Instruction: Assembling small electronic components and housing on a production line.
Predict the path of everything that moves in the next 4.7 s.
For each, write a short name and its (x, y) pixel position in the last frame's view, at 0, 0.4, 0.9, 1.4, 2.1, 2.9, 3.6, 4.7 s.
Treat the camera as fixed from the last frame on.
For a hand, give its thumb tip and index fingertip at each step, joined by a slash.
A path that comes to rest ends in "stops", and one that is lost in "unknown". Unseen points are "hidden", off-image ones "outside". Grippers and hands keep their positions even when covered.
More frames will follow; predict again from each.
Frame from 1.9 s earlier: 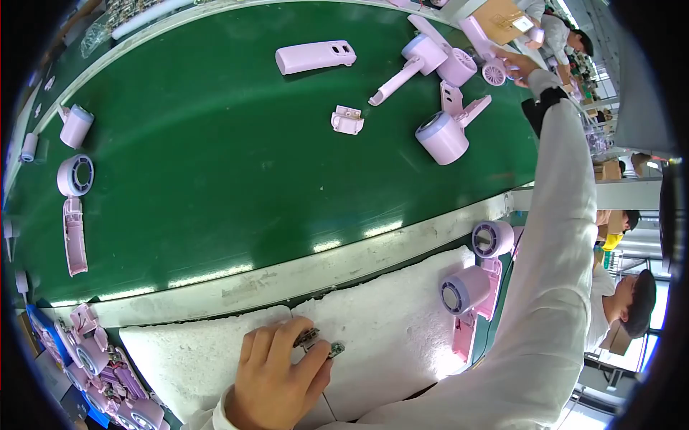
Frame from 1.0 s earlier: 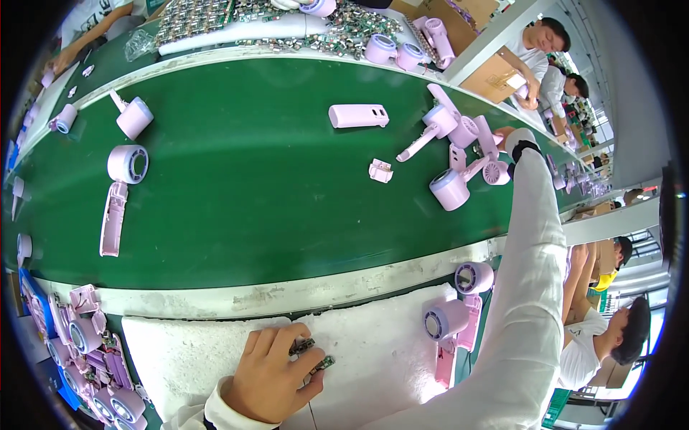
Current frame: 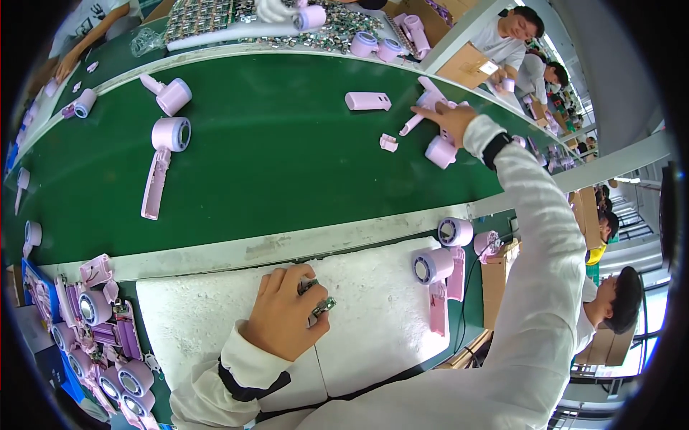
pink handheld fan with closed handle: (461, 113) (454, 118) (481, 196) (484, 260) (472, 289) stops
pink fan housing with open handle: (424, 107) (440, 122) (435, 137) (438, 184) (366, 310) (388, 287) (395, 288) (395, 288)
pink fan housing with open handle: (442, 150) (442, 150) (442, 150) (442, 150) (442, 150) (525, 168) (389, 352) (392, 338)
left hand: (318, 317)/(320, 304) (321, 316)/(320, 303) (322, 312)/(320, 300) (323, 309)/(323, 295) (324, 310)/(327, 293) (357, 295)/(318, 278) (310, 297)/(315, 291) (297, 319)/(304, 310)
right hand: (455, 143)/(419, 113) (458, 145)/(439, 133) (452, 161)/(441, 152) (459, 221)/(448, 209) (462, 208)/(461, 180) (537, 173)/(534, 145) (401, 367)/(397, 346) (386, 366)/(377, 354)

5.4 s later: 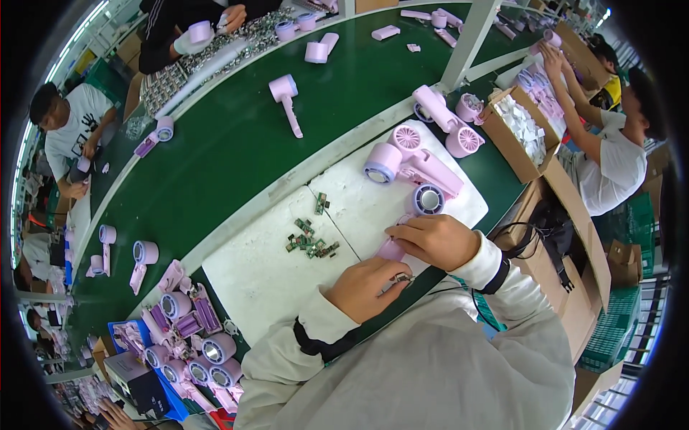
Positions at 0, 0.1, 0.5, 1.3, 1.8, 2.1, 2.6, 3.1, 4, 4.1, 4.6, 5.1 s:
pink fan housing with open handle: (419, 213) (418, 210) (407, 209) (402, 218) (403, 227) (405, 221) (406, 224) (402, 221) (402, 215) (402, 216) (398, 218) (388, 213)
small green circuit board: (402, 278) (401, 274) (400, 275) (369, 236) (373, 245) (378, 238) (385, 245) (387, 246) (383, 239) (382, 239) (380, 239) (375, 233)
left hand: (399, 285)/(406, 273) (400, 283)/(408, 272) (402, 284)/(408, 269) (372, 245)/(367, 228) (379, 253)/(377, 236) (378, 252)/(378, 228) (379, 258)/(384, 237) (379, 261)/(385, 247) (374, 250)/(379, 231) (374, 252)/(379, 233) (370, 252)/(374, 232) (365, 250)/(369, 229)
right hand: (409, 245)/(390, 228) (410, 246)/(388, 231) (396, 238)/(392, 226) (394, 245)/(389, 236) (395, 256)/(393, 248) (397, 248)/(397, 239) (402, 250)/(401, 242) (403, 257)/(398, 245) (400, 241)/(398, 231) (399, 242)/(398, 232) (393, 248)/(390, 237) (382, 243)/(383, 233)

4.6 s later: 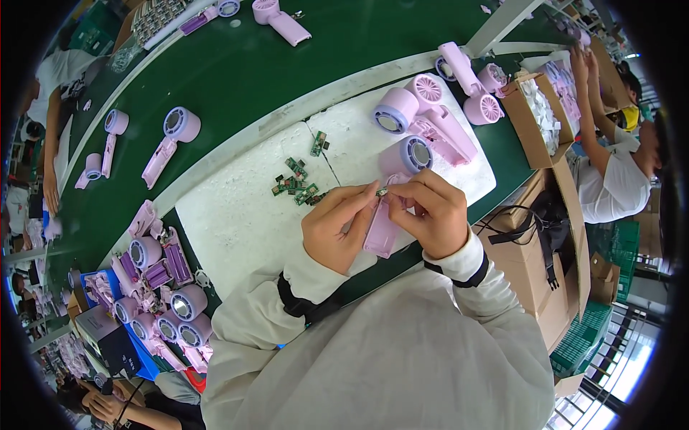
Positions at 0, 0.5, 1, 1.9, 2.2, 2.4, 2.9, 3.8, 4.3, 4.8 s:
pink fan housing with open handle: (401, 173) (392, 166) (395, 171) (379, 68) (327, 34) (363, 26) stops
pink fan housing with purple batteries: (214, 14) (214, 14) (214, 14) (214, 14) (214, 14) (214, 14) outside (348, 214) (364, 186) (360, 183)
small green circuit board: (382, 192) (377, 184) (383, 192) (350, 33) (316, 47) stops
small green circuit board: hidden hidden hidden hidden hidden hidden hidden (349, 192) (374, 254) (351, 193)
left hand: (369, 206)/(377, 184) (363, 202)/(373, 179) (371, 207)/(381, 184) (338, 196)/(329, 181) (349, 204)/(342, 196) (348, 205)/(343, 197) (349, 211)/(351, 189) (354, 207)/(357, 181) (374, 267)/(384, 253) (362, 221)/(369, 200)
right hand: (395, 205)/(394, 192) (384, 197)/(386, 186) (398, 200)/(397, 191) (385, 41)/(374, 38) (325, 49)/(313, 46) (314, 20)/(314, 21) outside (400, 166)/(381, 139) (374, 208)/(370, 195) (378, 187)/(375, 179)

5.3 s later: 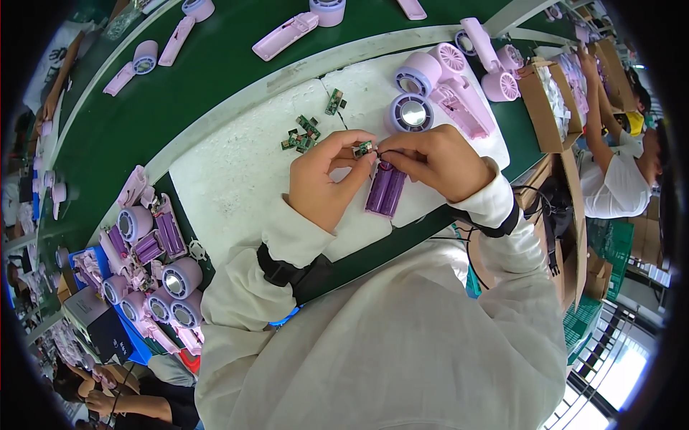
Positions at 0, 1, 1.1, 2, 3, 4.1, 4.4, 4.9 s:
pink fan housing with purple batteries: (401, 142) (404, 148) (404, 149) (399, 152) (390, 155) (384, 156) (383, 153) (378, 153)
small green circuit board: (363, 148) (377, 154) (379, 154) (383, 166) (369, 174) (370, 170) (364, 168) (361, 166)
left hand: (373, 161)/(371, 138) (371, 166)/(375, 140) (368, 165)/(371, 140) (370, 177)/(379, 163) (361, 188)/(363, 170) (362, 187)/(366, 166) (356, 181)/(359, 160) (353, 180)/(357, 157)

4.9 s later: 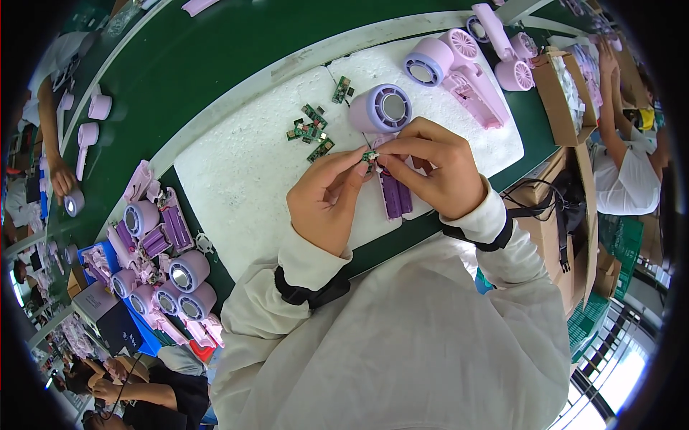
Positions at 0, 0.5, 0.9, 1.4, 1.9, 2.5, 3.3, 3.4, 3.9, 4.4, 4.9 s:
pink fan housing with purple batteries: (386, 144) (384, 142) (388, 132) outside outside stops
pink fan housing with open handle: hidden hidden outside outside outside outside (380, 143) (381, 141) (366, 143) (369, 144) (374, 138)
small green circuit board: (369, 158) (390, 154) (401, 134) outside hidden hidden outside stops
small green circuit board: hidden hidden hidden hidden hidden (316, 148) (350, 186) (370, 215) (383, 238) (324, 149) (351, 158)
left hand: (361, 171)/(366, 147) (363, 179)/(375, 152) (374, 171)/(379, 141) (334, 169)/(333, 151) (328, 165)/(330, 152) (320, 154)/(319, 135) (347, 196)/(353, 174) (358, 220)/(369, 200) (379, 249)/(392, 234) (331, 167)/(330, 143) (352, 172)/(348, 148)
right hand: (391, 166)/(387, 151) (389, 175)/(388, 163) (414, 147)/(415, 141) outside outside outside (392, 199)/(387, 183) (391, 185)/(376, 165) (388, 180)/(365, 168) (369, 171)/(365, 158) (373, 166)/(372, 154)

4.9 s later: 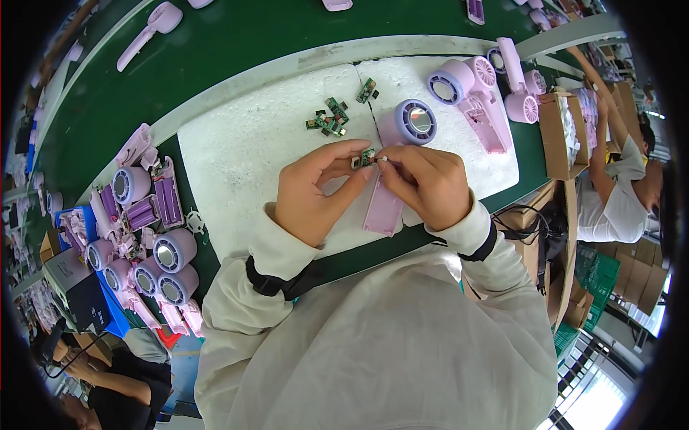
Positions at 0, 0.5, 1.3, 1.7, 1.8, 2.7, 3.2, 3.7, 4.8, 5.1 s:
pink fan housing with open handle: (403, 142) (398, 149) (408, 145) (403, 148) (405, 151) (402, 145) (404, 143) (396, 146) outside outside
small green circuit board: (366, 158) (363, 170) (373, 159) (379, 170) (384, 175) (376, 162) (386, 163) (379, 158) outside outside
left hand: (364, 172)/(365, 148) (363, 179)/(367, 160) (364, 175)/(373, 146) (366, 181)/(379, 159) (368, 188)/(383, 167) (367, 174)/(378, 153) (367, 178)/(381, 153) (359, 174)/(374, 149) (334, 149)/(329, 139) (339, 146)/(337, 137)
right hand: (385, 170)/(386, 158) (385, 181)/(383, 168) (398, 173)/(397, 163) (403, 176)/(401, 165) (403, 180)/(401, 169) (402, 184)/(396, 171) (402, 174)/(402, 161) (384, 173)/(388, 164) outside outside

